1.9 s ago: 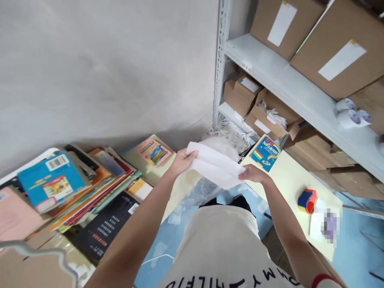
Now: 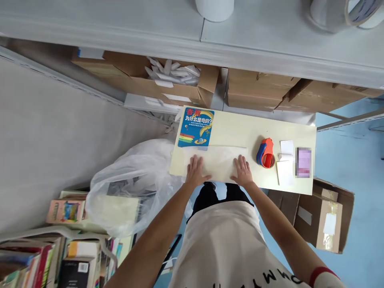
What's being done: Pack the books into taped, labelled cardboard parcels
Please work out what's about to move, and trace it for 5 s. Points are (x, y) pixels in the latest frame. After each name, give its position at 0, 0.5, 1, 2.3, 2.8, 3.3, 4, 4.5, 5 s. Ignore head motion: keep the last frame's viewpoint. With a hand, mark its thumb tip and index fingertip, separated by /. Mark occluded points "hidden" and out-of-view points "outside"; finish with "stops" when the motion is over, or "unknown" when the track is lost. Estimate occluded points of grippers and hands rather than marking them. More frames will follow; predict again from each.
white foam wrapping sheet: (218, 162) (217, 164) (210, 165) (210, 165) (210, 165) (211, 163) (213, 161) (218, 158) (217, 160)
blue picture book: (196, 128) (196, 128) (196, 129) (235, 167) (234, 167) (236, 169) (232, 162) (218, 158) (217, 159)
right hand: (232, 176)/(234, 160) (228, 180)/(232, 162) (206, 141)/(212, 135) (244, 174)/(246, 170) (239, 175)/(245, 168) (242, 179)/(246, 170) (227, 173)/(231, 165) (210, 172)/(214, 160) (220, 171)/(227, 161)

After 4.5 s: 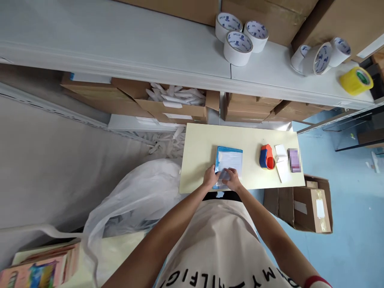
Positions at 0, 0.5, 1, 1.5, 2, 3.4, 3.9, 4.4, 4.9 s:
white foam wrapping sheet: (229, 166) (229, 168) (229, 168) (217, 159) (210, 168) (202, 148) (202, 147) (206, 147) (206, 147)
blue picture book: (229, 166) (228, 167) (228, 168) (216, 158) (210, 166) (202, 144) (202, 143) (206, 143) (206, 143)
left hand: (219, 172)/(218, 167) (217, 172)/(216, 162) (218, 172)/(218, 162) (211, 163)/(211, 159) unknown
right hand: (222, 181)/(222, 169) (230, 178)/(234, 169) (237, 175)/(239, 169) (208, 175)/(210, 167) (221, 177)/(223, 168) (217, 164)/(216, 153) (220, 166)/(223, 157) (231, 192)/(230, 186) (207, 232)/(205, 221)

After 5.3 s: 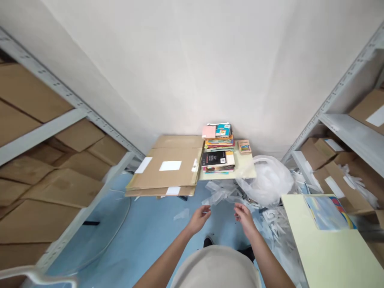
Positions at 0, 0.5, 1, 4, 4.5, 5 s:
brown cardboard box with white labels: (168, 163) (168, 163) (169, 165) outside outside (359, 222)
left hand: (213, 212)/(211, 208) (180, 202)/(179, 202) (180, 181)/(177, 184) (366, 165)/(344, 156) (362, 176)/(346, 172) (350, 192)/(339, 187)
right hand: (234, 208)/(235, 205) (193, 201)/(197, 199) (190, 177)/(195, 172) outside outside unknown

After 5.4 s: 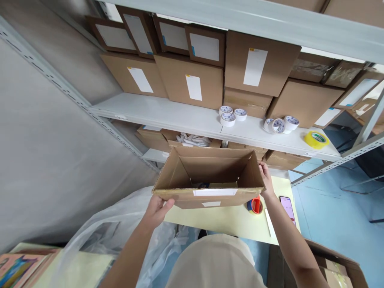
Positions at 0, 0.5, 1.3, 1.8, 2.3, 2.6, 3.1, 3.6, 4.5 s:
brown cardboard box with white labels: (210, 178) (206, 177) (204, 179) (204, 181) (201, 184) (206, 192) (211, 194) (207, 195) (216, 197)
left hand: (174, 196)/(177, 182) (152, 182)/(171, 175) (170, 200)/(175, 183) (176, 182)/(171, 173) (176, 188)/(175, 177) (178, 192)/(180, 183) (184, 190)/(184, 178) (183, 192)/(178, 173) (193, 202)/(186, 189)
right hand: (260, 164)/(255, 163) (254, 159)/(250, 160) (244, 175)/(238, 171) (240, 172)/(248, 151) unknown

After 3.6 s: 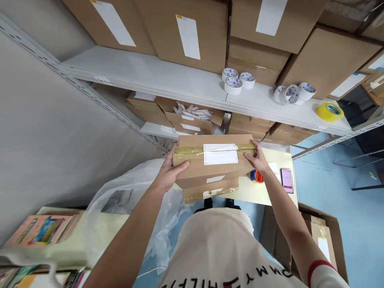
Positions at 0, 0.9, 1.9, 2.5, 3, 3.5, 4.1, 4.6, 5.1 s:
brown cardboard box with white labels: (213, 166) (222, 167) (211, 167) (211, 166) (209, 172) (209, 172) (203, 173) (206, 173) hidden
orange and blue tape dispenser: (257, 175) (257, 175) (257, 175) (266, 165) (271, 141) (231, 141) (224, 149) (229, 149) (223, 156)
left hand: (190, 162)/(181, 144) (200, 172)/(191, 161) (229, 176)/(222, 154) (226, 178)/(219, 155) (224, 180)/(218, 157) (228, 182)/(224, 156) (206, 150)/(214, 150) (179, 156)/(180, 160) unknown
right hand: (243, 153)/(250, 139) (247, 155)/(249, 140) (240, 162)/(243, 146) (253, 165)/(261, 157) (277, 148)/(274, 141) (239, 126)/(237, 135) (225, 140)/(231, 144) (227, 144)/(232, 146) (222, 149)/(227, 150)

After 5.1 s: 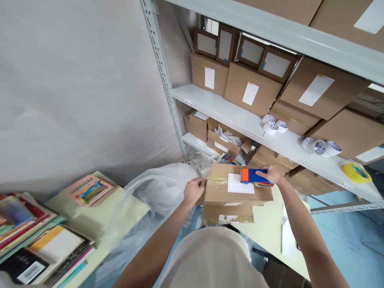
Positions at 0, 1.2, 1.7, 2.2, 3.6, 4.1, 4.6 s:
brown cardboard box with white labels: hidden (241, 187) (236, 183) (238, 183) (242, 187) (230, 187) (246, 184)
orange and blue tape dispenser: (256, 177) (285, 178) (279, 179) (293, 183) (277, 207) (277, 211) hidden
right hand: (254, 172)/(256, 175) (281, 176)/(285, 181) (277, 179)/(283, 183) (288, 184)/(294, 187) (267, 216)/(270, 203) (250, 207)/(253, 193) (278, 205)/(273, 197)

